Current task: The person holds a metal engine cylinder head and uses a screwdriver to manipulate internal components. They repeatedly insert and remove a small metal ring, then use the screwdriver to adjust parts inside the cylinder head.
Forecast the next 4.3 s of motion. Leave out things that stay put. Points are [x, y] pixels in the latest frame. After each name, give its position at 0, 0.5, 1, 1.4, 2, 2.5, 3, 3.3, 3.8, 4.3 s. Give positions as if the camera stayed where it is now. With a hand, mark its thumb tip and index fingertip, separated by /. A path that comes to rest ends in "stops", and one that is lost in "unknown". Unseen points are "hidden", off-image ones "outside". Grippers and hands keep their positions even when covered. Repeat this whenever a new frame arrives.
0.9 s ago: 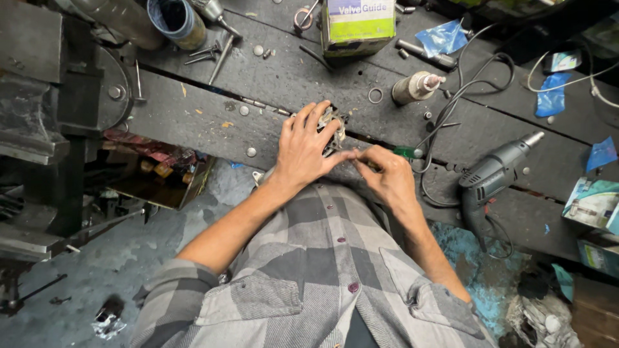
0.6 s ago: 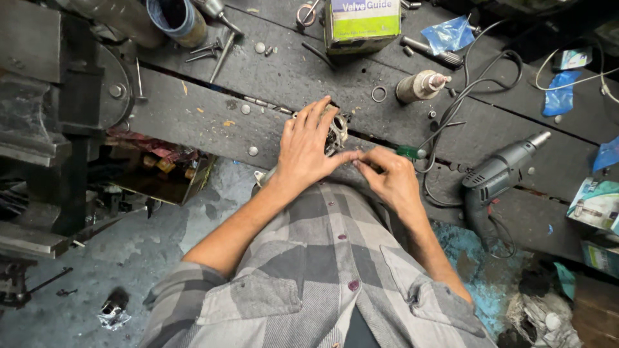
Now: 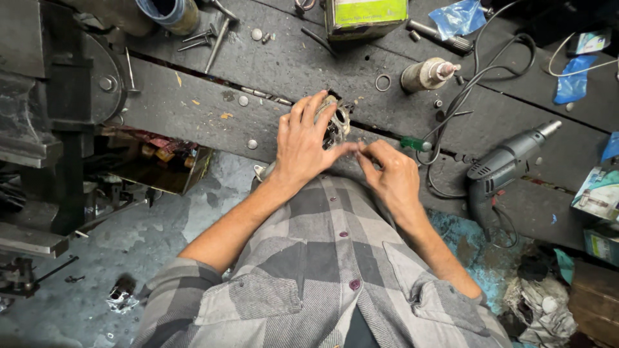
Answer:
metal engine cylinder head: [331, 124] [333, 122] [332, 121] [332, 121] [315, 120] [310, 115] [308, 118] [314, 119] [325, 118] [328, 125]
thin metal screwdriver tool: [365, 151] [366, 143] [370, 143] [370, 148] [369, 123] [357, 127] [338, 134] [339, 149] [397, 133] [350, 130]
left hand: [356, 146]/[332, 105] [356, 140]/[331, 101] [357, 141]/[330, 101] [360, 145]/[332, 100] [318, 127]/[303, 89] [311, 148]/[275, 99] [328, 154]/[274, 103] [332, 164]/[290, 99] [332, 149]/[302, 93] [327, 161]/[303, 99]
right hand: [356, 155]/[364, 154] [362, 145]/[370, 141] [362, 146]/[369, 142] [354, 157]/[363, 153] [365, 123]/[370, 121] [354, 132]/[359, 132] [335, 141]/[344, 142] [334, 148]/[339, 146] [388, 130]/[393, 130] [346, 134]/[349, 128]

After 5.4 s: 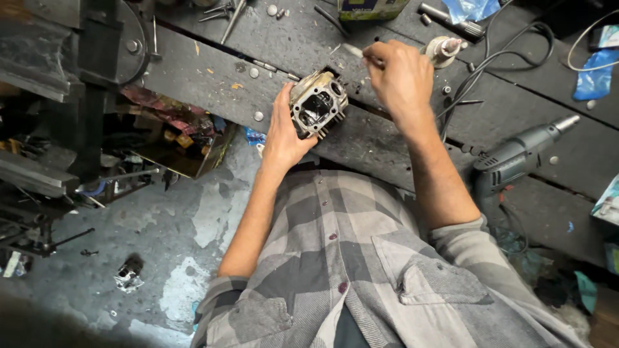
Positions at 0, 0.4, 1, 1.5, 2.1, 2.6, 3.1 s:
metal engine cylinder head: [317, 105] [314, 105] [315, 99] [325, 119] stops
thin metal screwdriver tool: [362, 55] [360, 62] [398, 75] [389, 81] [364, 129] [387, 114] [413, 101]
left hand: [317, 135]/[286, 83] [316, 134]/[283, 85] [307, 125]/[285, 93] [290, 144]/[296, 99] [303, 152]/[300, 104] [314, 165]/[301, 97] [307, 149]/[299, 121]
right hand: [369, 63]/[364, 61] [367, 68]/[366, 57] [404, 83]/[401, 76] [392, 87]/[390, 78] [371, 139]/[369, 130] [389, 113]/[390, 107] [413, 108]/[409, 104]

